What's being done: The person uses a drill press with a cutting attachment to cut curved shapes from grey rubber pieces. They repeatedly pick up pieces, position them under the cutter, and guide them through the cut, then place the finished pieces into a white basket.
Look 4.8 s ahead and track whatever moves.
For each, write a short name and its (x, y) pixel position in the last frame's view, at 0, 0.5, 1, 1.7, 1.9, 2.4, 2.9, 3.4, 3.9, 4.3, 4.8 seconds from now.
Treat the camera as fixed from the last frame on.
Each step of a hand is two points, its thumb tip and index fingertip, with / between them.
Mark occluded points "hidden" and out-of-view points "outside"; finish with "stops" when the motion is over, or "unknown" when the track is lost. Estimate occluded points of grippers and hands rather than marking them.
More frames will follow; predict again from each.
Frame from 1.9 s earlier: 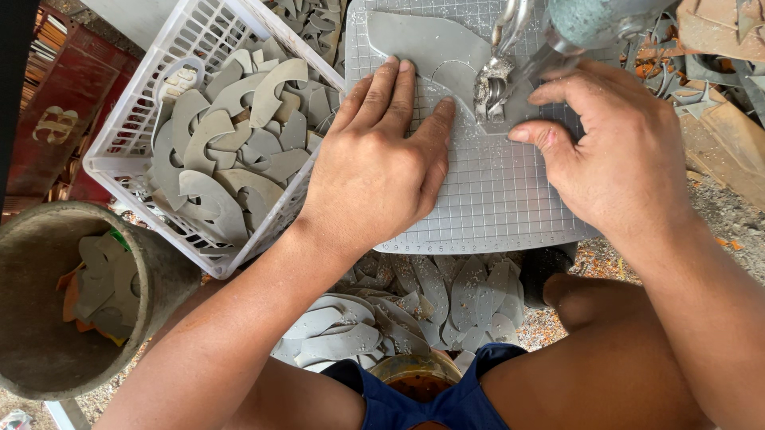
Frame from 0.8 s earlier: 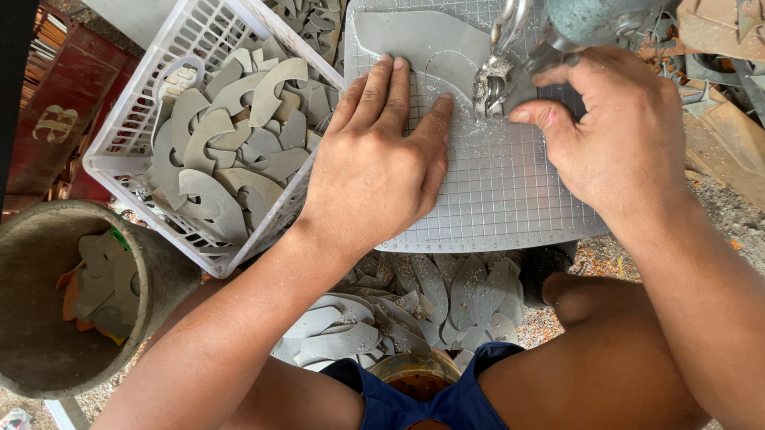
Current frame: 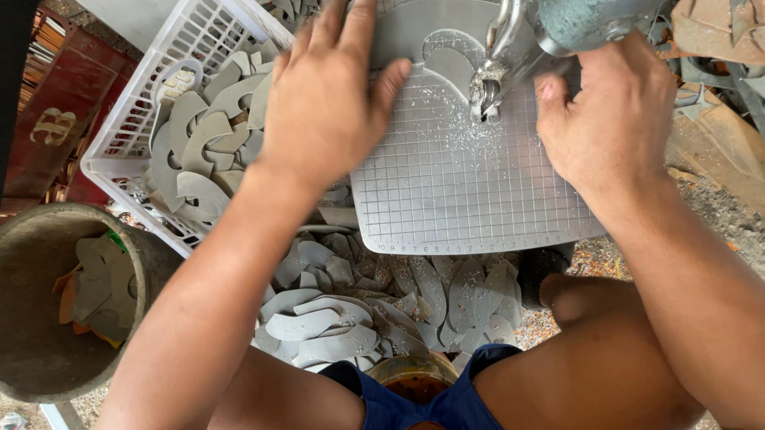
grey rubber piece with curved notch: (430, 17) (216, 131) (264, 125) stops
long curved grey rubber piece: hidden hidden hidden (434, 323) (455, 325) (594, 152) (503, 147) (498, 143) (495, 143) (490, 141) (489, 139)
left hand: (396, 65)/outside (279, 238)/(238, 234) (413, 245)/(406, 220) (387, 311)/(389, 341) (386, 315)/(396, 343) (429, 240)/(418, 220) (419, 197)/(432, 172) (425, 186)/(433, 157) (426, 182)/(432, 156) (415, 173)/(432, 143) (404, 157)/(425, 128)
right hand: (551, 76)/(561, 52) (561, 105)/(576, 76) (559, 104)/(568, 84) (548, 158)/(565, 127) (537, 345)/(523, 275) (608, 231)/(615, 200) (549, 173)/(548, 141) (549, 159)/(545, 140) (546, 153)/(547, 132) (540, 155)/(550, 128) (524, 163)/(550, 131)

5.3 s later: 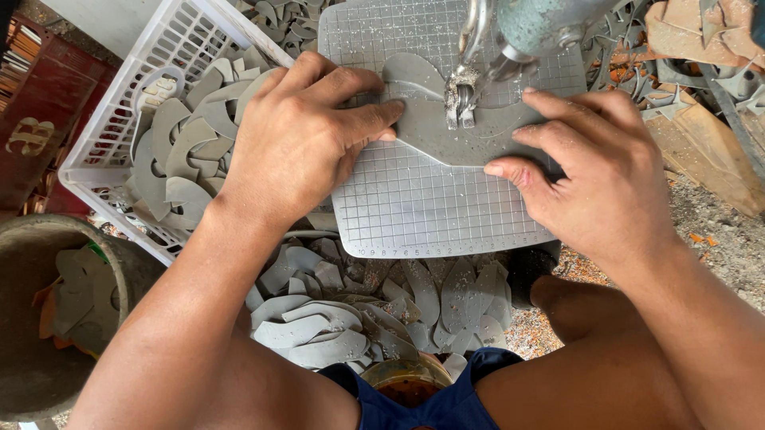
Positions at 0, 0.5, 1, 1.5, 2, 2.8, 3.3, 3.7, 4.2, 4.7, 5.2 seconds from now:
small teardrop-shaped grey rubber offcut: (415, 70) (415, 64) (419, 47) (420, 41) (429, 22) (437, 8) stops
long curved grey rubber piece: (464, 139) (462, 136) (463, 134) (466, 135) (462, 131) (458, 130) (460, 126) (459, 128) (458, 122) (457, 116) (453, 105)
left hand: (364, 139)/(395, 110) (368, 111)/(390, 90) (374, 93)/(387, 69) (456, 206)/(418, 142) (460, 194)/(417, 125) (457, 173)/(417, 103) (449, 156)/(418, 92) (443, 145)/(420, 83) (434, 129)/(424, 66) (427, 114)/(429, 57) (472, 178)/(429, 138)
right hand: (493, 171)/(525, 140) (475, 176)/(519, 145) (467, 173)/(512, 138) (551, 181)/(536, 160) (534, 194)/(519, 165) (490, 212)/(491, 163) (474, 211)/(484, 161) (465, 209)/(479, 158) (448, 202)/(472, 154) (435, 193)/(468, 149) (484, 161)/(488, 113)

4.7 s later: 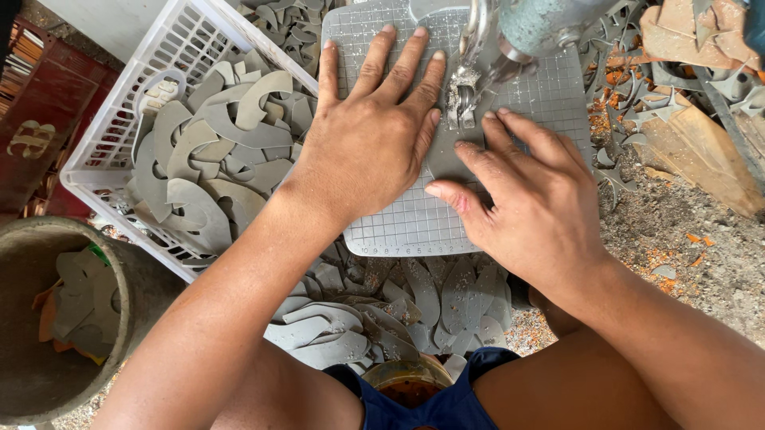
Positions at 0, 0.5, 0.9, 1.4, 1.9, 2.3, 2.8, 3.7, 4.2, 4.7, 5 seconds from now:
small teardrop-shaped grey rubber offcut: (436, 6) (436, 6) (436, 6) (436, 6) (436, 6) (436, 6) (436, 6) (436, 28) (437, 16) hidden hidden
long curved grey rubber piece: (458, 117) (454, 106) (453, 104) (457, 94) (453, 84) (452, 76) (449, 64) (450, 55) (448, 46) outside (215, 104)
left hand: (428, 116)/(431, 60) (473, 178)/(430, 139) (462, 172)/(430, 130) (455, 167)/(431, 117) (451, 157)/(430, 109) (448, 153)/(430, 103) (447, 146)/(431, 94) (447, 135)/(438, 75) (434, 93)/(446, 52) (283, 32)/(253, 0) (280, 249)/(273, 239)
right hand: (436, 193)/(468, 150) (485, 162)/(488, 115) (479, 161)/(485, 113) (485, 155)/(489, 109) (484, 150)/(488, 108) (483, 150)/(486, 108) (484, 147)/(485, 108) (487, 141)/(488, 106) (485, 135)/(486, 107) (591, 75)/(612, 46) (543, 125)/(569, 74)

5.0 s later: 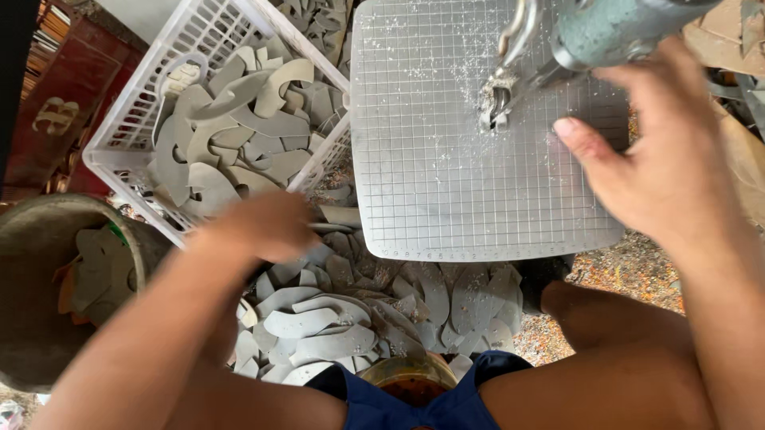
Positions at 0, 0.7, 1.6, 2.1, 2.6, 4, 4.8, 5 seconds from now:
curved beige-grey rubber piece: hidden hidden (429, 240) (444, 190) (465, 153) (473, 141) (474, 148) (472, 147)
left hand: (294, 239)/(287, 228) (441, 224)/(437, 212) (331, 335)/(318, 329) (448, 330)/(434, 316) (413, 163)/(416, 133) (396, 173)/(412, 143) (431, 182)/(427, 136) (437, 184)/(432, 139)
right hand: (575, 125)/(609, 73) (547, 124)/(575, 87) (607, 138)/(621, 113) (496, 270)/(488, 223) (528, 193)/(515, 176) (538, 161)/(544, 135) (551, 137)/(562, 101) (563, 129)/(557, 110)

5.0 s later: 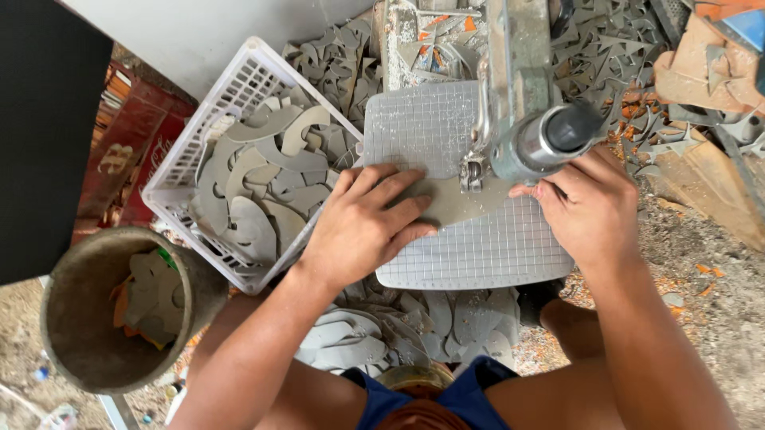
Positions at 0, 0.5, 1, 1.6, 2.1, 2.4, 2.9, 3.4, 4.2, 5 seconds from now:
curved beige-grey rubber piece: (459, 201) (460, 203) (463, 203) (463, 205) (465, 203) (467, 202) (464, 194) (466, 187) (464, 180) (462, 174)
left hand: (431, 232)/(427, 197) (434, 235)/(427, 206) (446, 241)/(443, 216) (458, 243)/(456, 216) (465, 241)/(464, 216) (454, 264)/(450, 207) (441, 258)/(436, 223) (455, 256)/(447, 219) (468, 253)/(455, 217) (480, 247)/(461, 210)
right hand: (531, 184)/(524, 172) (492, 224)/(507, 192) (488, 217)/(500, 191) (491, 204)/(494, 190) (495, 203)/(492, 196) (496, 199)/(496, 190) (469, 241)/(493, 207) (478, 231)/(494, 199) (490, 223)/(495, 191) (496, 210)/(497, 187)

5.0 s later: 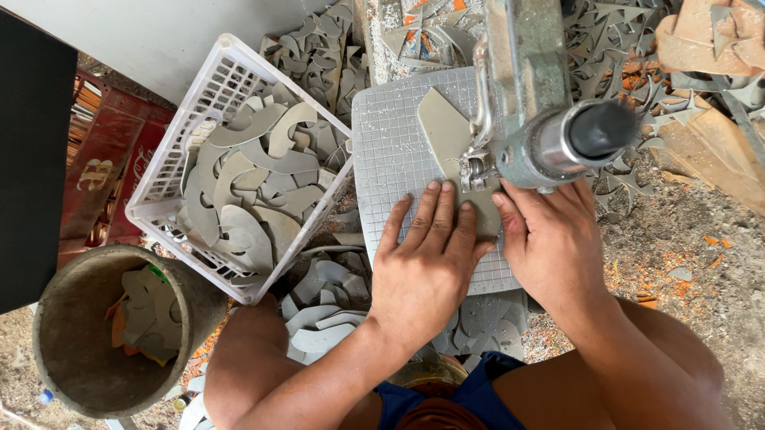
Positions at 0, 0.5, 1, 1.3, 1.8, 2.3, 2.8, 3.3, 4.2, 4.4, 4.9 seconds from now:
curved beige-grey rubber piece: (463, 167) (463, 167) (460, 162) (458, 159) (457, 154) (456, 149) (456, 144) (454, 141) (449, 135) (447, 133) (444, 131)
left hand: (487, 246)/(464, 207) (470, 263)/(441, 193) (470, 256)/(446, 191) (468, 254)/(446, 191) (467, 249)/(446, 190) stops
right hand: (502, 203)/(502, 178) (475, 247)/(504, 215) (473, 240)/(498, 210) (475, 237)/(498, 207) (484, 233)/(499, 203) (498, 226)/(499, 203) (496, 216)/(501, 197) (498, 210)/(506, 191) (501, 196)/(506, 183) (503, 192)/(506, 180) (510, 189)/(505, 181)

